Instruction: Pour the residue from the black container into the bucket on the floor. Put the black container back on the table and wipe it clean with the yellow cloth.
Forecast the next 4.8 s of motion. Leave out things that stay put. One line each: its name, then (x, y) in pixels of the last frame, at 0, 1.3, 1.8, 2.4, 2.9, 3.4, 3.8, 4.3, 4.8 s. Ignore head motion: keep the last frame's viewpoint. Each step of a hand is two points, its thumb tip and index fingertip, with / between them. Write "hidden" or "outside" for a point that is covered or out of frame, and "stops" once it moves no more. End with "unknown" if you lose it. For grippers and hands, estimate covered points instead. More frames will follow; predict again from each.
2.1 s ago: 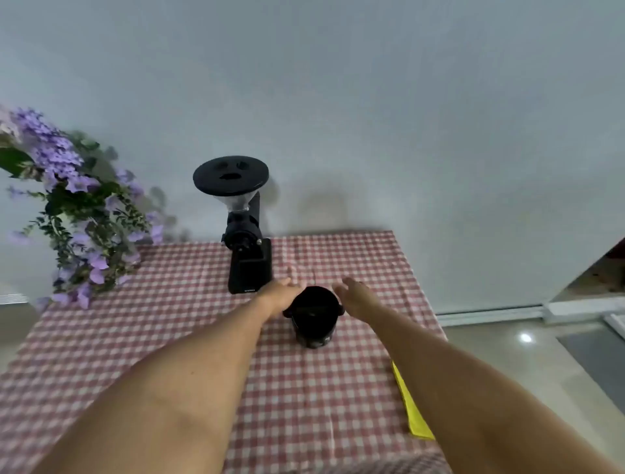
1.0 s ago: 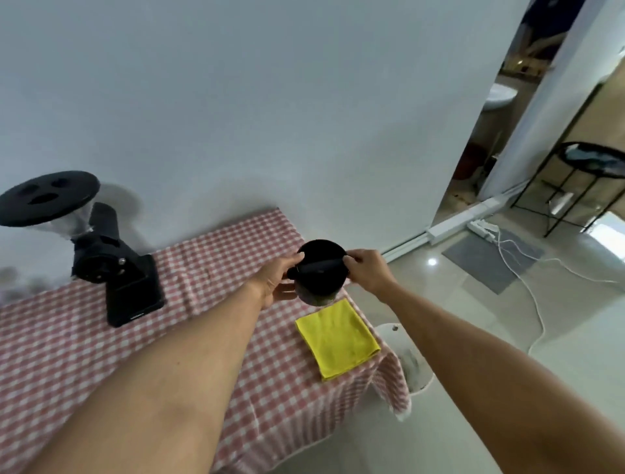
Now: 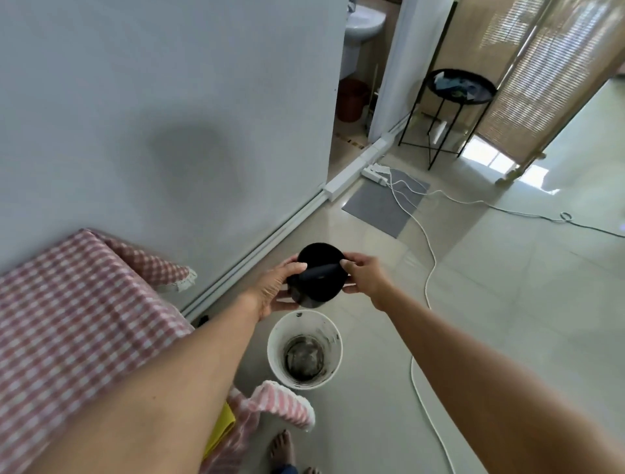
black container: (317, 275) (307, 327) (300, 329) (300, 326) (297, 327) (318, 316) (314, 289) (207, 317) outside
left hand: (308, 265)/(306, 259) (311, 326)/(293, 320) (310, 337)/(290, 321) (306, 348)/(301, 320) (305, 344)/(288, 317) (311, 315)/(305, 312) (304, 284)/(300, 291) (189, 322)/(190, 305) outside
right hand: (343, 264)/(337, 259) (327, 321)/(319, 318) (335, 338)/(330, 320) (337, 339)/(331, 321) (338, 338)/(331, 322) (327, 308)/(326, 299) (327, 275)/(321, 271) (228, 286)/(219, 279) (12, 430)/(6, 419)

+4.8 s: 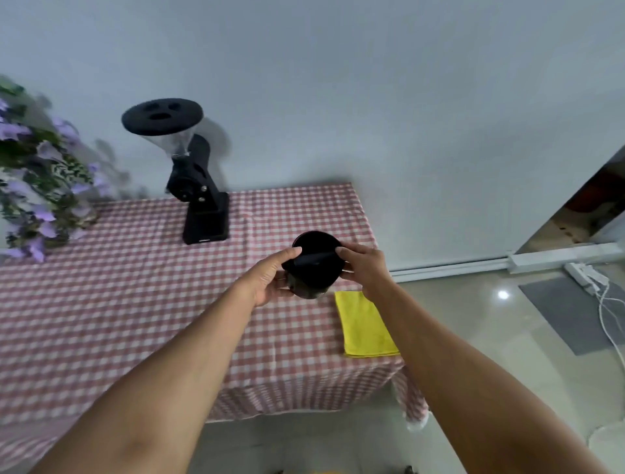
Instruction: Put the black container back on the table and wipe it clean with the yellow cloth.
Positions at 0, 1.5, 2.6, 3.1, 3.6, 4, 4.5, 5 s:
black container: (314, 264) (318, 291) (312, 293) (311, 290) (293, 294) (292, 296) (301, 296) (300, 296)
yellow cloth: (365, 324) (365, 324) (360, 320) (340, 282) (316, 288) (311, 278) (320, 289) (308, 279)
left hand: (302, 253)/(302, 261) (313, 283)/(311, 267) (311, 269)/(300, 266) (306, 274)/(297, 267) (298, 284)/(292, 275) (291, 289)/(289, 277) (296, 295)/(288, 274) (293, 298)/(293, 278)
right hand: (338, 252)/(335, 246) (320, 263)/(323, 258) (384, 303)/(374, 302) (342, 271)/(340, 280) (311, 289)/(317, 269) (301, 285)/(298, 270) (319, 273)/(313, 269) (310, 269)/(304, 265)

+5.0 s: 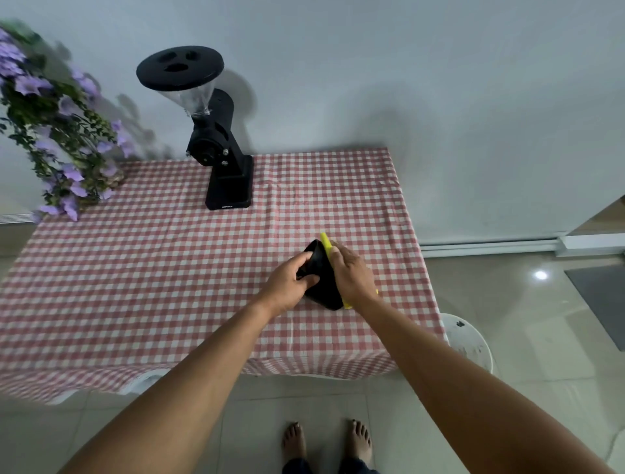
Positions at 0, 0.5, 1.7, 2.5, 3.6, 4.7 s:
black container: (322, 275) (318, 275) (313, 275) (303, 282) (304, 272) (307, 266)
yellow cloth: (332, 256) (320, 251) (326, 253) (338, 267) (328, 265) (325, 278)
left hand: (314, 277)/(316, 255) (313, 274)/(311, 253) (308, 273)/(307, 246) (299, 281)/(301, 254) (284, 266)/(288, 258) (296, 273)/(298, 271)
right hand: (335, 247)/(328, 241) (329, 253)/(324, 241) (328, 258)/(327, 245) (316, 257)/(311, 244) (325, 273)/(325, 264) (329, 264)/(328, 257)

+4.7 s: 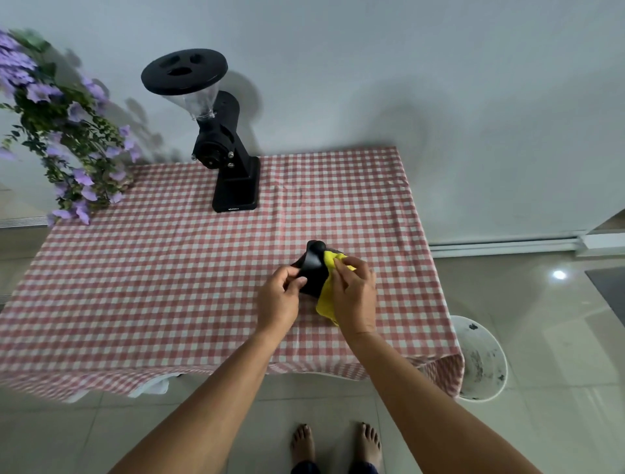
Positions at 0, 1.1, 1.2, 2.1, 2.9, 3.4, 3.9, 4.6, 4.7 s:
left hand: (301, 277)/(303, 274) (297, 274)/(295, 273) (294, 275)/(293, 273) (297, 271)/(299, 268) (294, 290)/(285, 287) (305, 286)/(297, 267) (302, 288)/(299, 269) (308, 280)/(296, 252) (301, 266)/(283, 247)
right hand: (335, 268)/(334, 260) (337, 281)/(339, 258) (326, 283)/(327, 258) (327, 301)/(327, 263) (335, 286)/(335, 263) (347, 280)/(347, 263) (341, 275)/(341, 259) (342, 257)/(339, 247) (341, 262)/(338, 253)

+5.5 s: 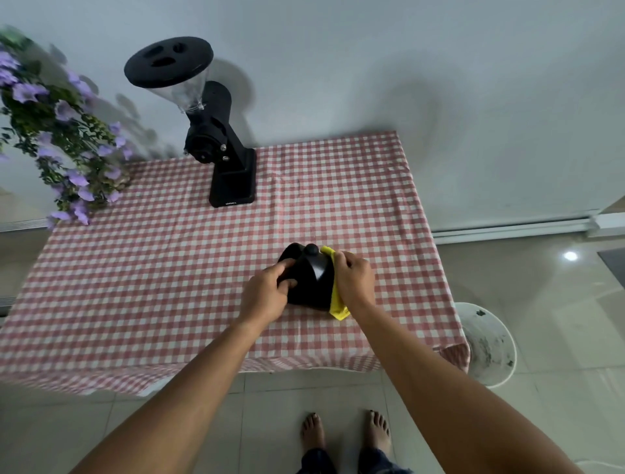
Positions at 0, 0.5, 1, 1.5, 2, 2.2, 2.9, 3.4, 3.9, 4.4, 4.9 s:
black container: (309, 278) (312, 279) (313, 279) (316, 277) (317, 264) (324, 264) (331, 268) (328, 270) (330, 270) (327, 273) (318, 265)
yellow cloth: (337, 288) (345, 292) (329, 243) (347, 278) (345, 288) (350, 290) (356, 274) (355, 282) (360, 294) (327, 237) (369, 256)
left hand: (288, 277)/(289, 255) (288, 276)/(291, 255) (293, 266)/(298, 254) (301, 274)/(309, 257) (311, 259)/(300, 244) (321, 258)/(309, 249) (314, 240)/(316, 234) (309, 238)/(314, 236) (315, 239)/(309, 240) (326, 257)/(318, 254) (312, 260)/(297, 252)
right hand: (340, 252)/(332, 270) (347, 257)/(344, 277) (312, 251)/(303, 247) (345, 236)/(342, 239) (342, 271)/(344, 246) (366, 266)/(361, 248) (349, 252)/(342, 253) (350, 250)/(352, 260) (362, 257)/(361, 262) (337, 247)/(330, 234) (370, 233)/(364, 227)

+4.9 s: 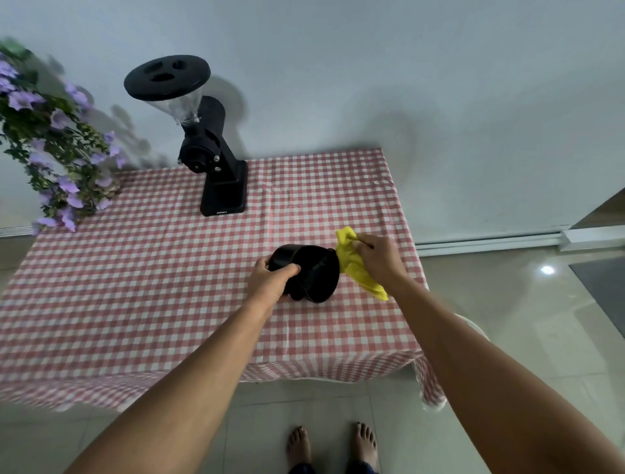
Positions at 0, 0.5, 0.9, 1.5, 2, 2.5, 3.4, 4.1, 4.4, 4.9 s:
yellow cloth: (355, 263) (347, 280) (333, 264) (340, 295) (320, 253) (346, 268) (316, 274) (327, 271) (333, 273) (339, 287)
left hand: (301, 267)/(286, 259) (296, 265)/(288, 258) (294, 262)/(286, 258) (304, 263)/(288, 259) (314, 254)/(298, 250) (292, 253)/(290, 267) (299, 242)/(296, 264) (313, 239)/(296, 259) stops
right hand: (356, 241)/(351, 236) (353, 257)/(347, 264) (331, 252)/(339, 262) (343, 266)/(342, 273) (328, 248)/(325, 256) (346, 246)/(349, 243) (316, 260)/(308, 253) (333, 282)/(317, 273) (330, 244)/(319, 238) (330, 264)/(331, 272)

